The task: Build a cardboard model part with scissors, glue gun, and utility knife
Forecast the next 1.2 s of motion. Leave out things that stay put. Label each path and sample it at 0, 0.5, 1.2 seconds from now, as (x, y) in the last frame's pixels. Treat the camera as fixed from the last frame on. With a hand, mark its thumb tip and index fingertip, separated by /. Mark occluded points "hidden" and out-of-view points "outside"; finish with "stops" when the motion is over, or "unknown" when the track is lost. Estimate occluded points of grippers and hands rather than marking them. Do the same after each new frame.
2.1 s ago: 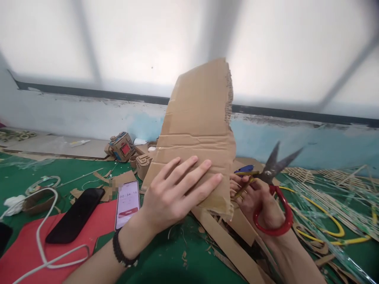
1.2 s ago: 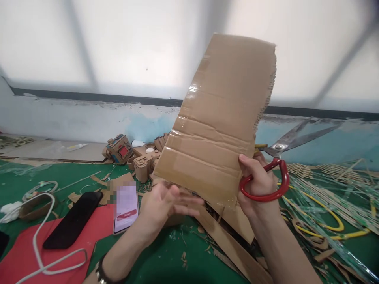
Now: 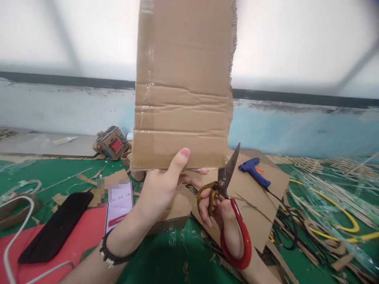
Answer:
large cardboard sheet with torn edge: (184, 83) (185, 80) (198, 87)
left hand: (194, 145)/(193, 151) (194, 145)/(189, 145) (201, 154)/(198, 161)
right hand: (224, 195)/(200, 197) (218, 193)/(203, 202) (230, 187)/(205, 192)

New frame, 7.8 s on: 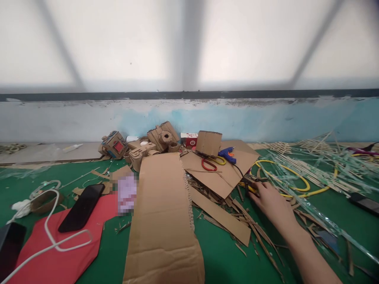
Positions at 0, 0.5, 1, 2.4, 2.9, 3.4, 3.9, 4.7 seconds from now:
large cardboard sheet with torn edge: (163, 217) (164, 213) (165, 220) (170, 241) (170, 241) (170, 241) (167, 248) (166, 231)
yellow utility knife: (250, 188) (283, 208) hidden (236, 194) (220, 192) (220, 195) (215, 197) (204, 192)
thin curled cardboard sliver: hidden hidden hidden (190, 189) (192, 189) (184, 153) (187, 164) (187, 164)
right hand: (251, 189)/(251, 189) (289, 203)/(294, 213) unknown

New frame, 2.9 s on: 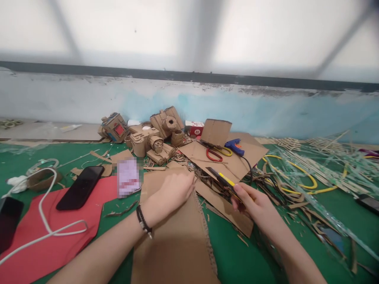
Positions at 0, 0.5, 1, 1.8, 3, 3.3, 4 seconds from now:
large cardboard sheet with torn edge: (173, 233) (173, 233) (170, 236) (169, 222) (169, 228) stops
yellow utility knife: (228, 183) (227, 187) (222, 189) (209, 182) (222, 187) (226, 188) (220, 185)
thin curled cardboard sliver: (194, 178) (189, 141) (192, 152) stops
left hand: (191, 185)/(190, 186) (182, 136)/(186, 136) (187, 204)/(186, 185) (187, 188)/(184, 174) (185, 181)/(183, 185) (185, 183)/(182, 187) (188, 183)/(186, 186)
right hand: (233, 184)/(235, 204) (233, 180)/(226, 170) (201, 177)/(205, 176) (191, 172)/(193, 174) unknown

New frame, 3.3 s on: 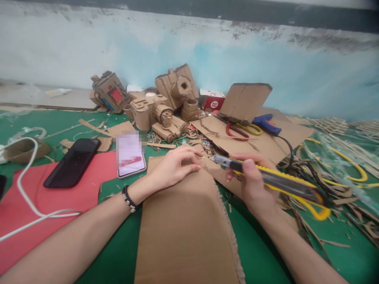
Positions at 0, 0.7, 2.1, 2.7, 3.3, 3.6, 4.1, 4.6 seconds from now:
large cardboard sheet with torn edge: (185, 225) (186, 226) (184, 220) (187, 225) (185, 231) (186, 234) (186, 236) (184, 244)
yellow utility knife: (272, 180) (267, 175) (300, 168) (268, 171) (241, 173) (239, 173) (235, 175) (236, 191)
left hand: (202, 165)/(199, 171) (211, 167)/(206, 171) (192, 152)/(186, 155) (186, 141)/(188, 144) (202, 178)/(204, 159) stops
right hand: (240, 157)/(224, 158) (236, 158)/(224, 162) (277, 143)/(262, 151) (243, 150)/(231, 145) (215, 159)/(210, 159) (214, 159)/(210, 160) (212, 162)/(209, 166) (215, 173)/(211, 174)

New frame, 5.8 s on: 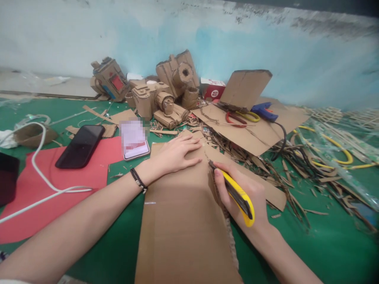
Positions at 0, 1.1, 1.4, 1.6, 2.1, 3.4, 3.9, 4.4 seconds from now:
large cardboard sheet with torn edge: (185, 215) (181, 218) (181, 219) (182, 220) (180, 219) (180, 227) (181, 231) (182, 229)
yellow utility knife: (235, 192) (246, 215) (249, 229) (253, 239) (258, 259) hidden hidden outside
right hand: (218, 170)/(213, 165) (224, 185)/(218, 180) (226, 195)/(219, 189) (226, 199)/(219, 193) (232, 222)/(224, 210) unknown

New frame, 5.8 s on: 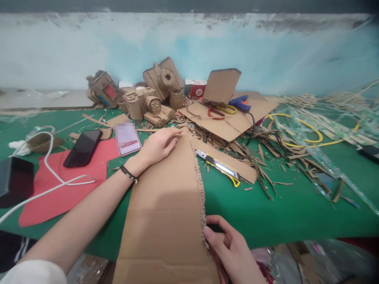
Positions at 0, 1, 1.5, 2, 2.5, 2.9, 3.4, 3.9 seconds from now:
large cardboard sheet with torn edge: (165, 209) (173, 200) (173, 194) (170, 190) (168, 194) (168, 196) (170, 197) (171, 197)
left hand: (176, 139)/(182, 133) (172, 186)/(171, 164) (159, 178)/(158, 161) (148, 168)/(145, 158) (151, 172)/(148, 158) (153, 171)/(150, 158) (156, 178)/(152, 159) (154, 176)/(154, 159)
right hand: (202, 224)/(197, 233) (212, 202)/(218, 226) (195, 167)/(198, 173) (202, 169)/(204, 184) (201, 178)/(210, 195) (205, 173)/(206, 186) (206, 174)/(224, 189) (206, 180)/(227, 192)

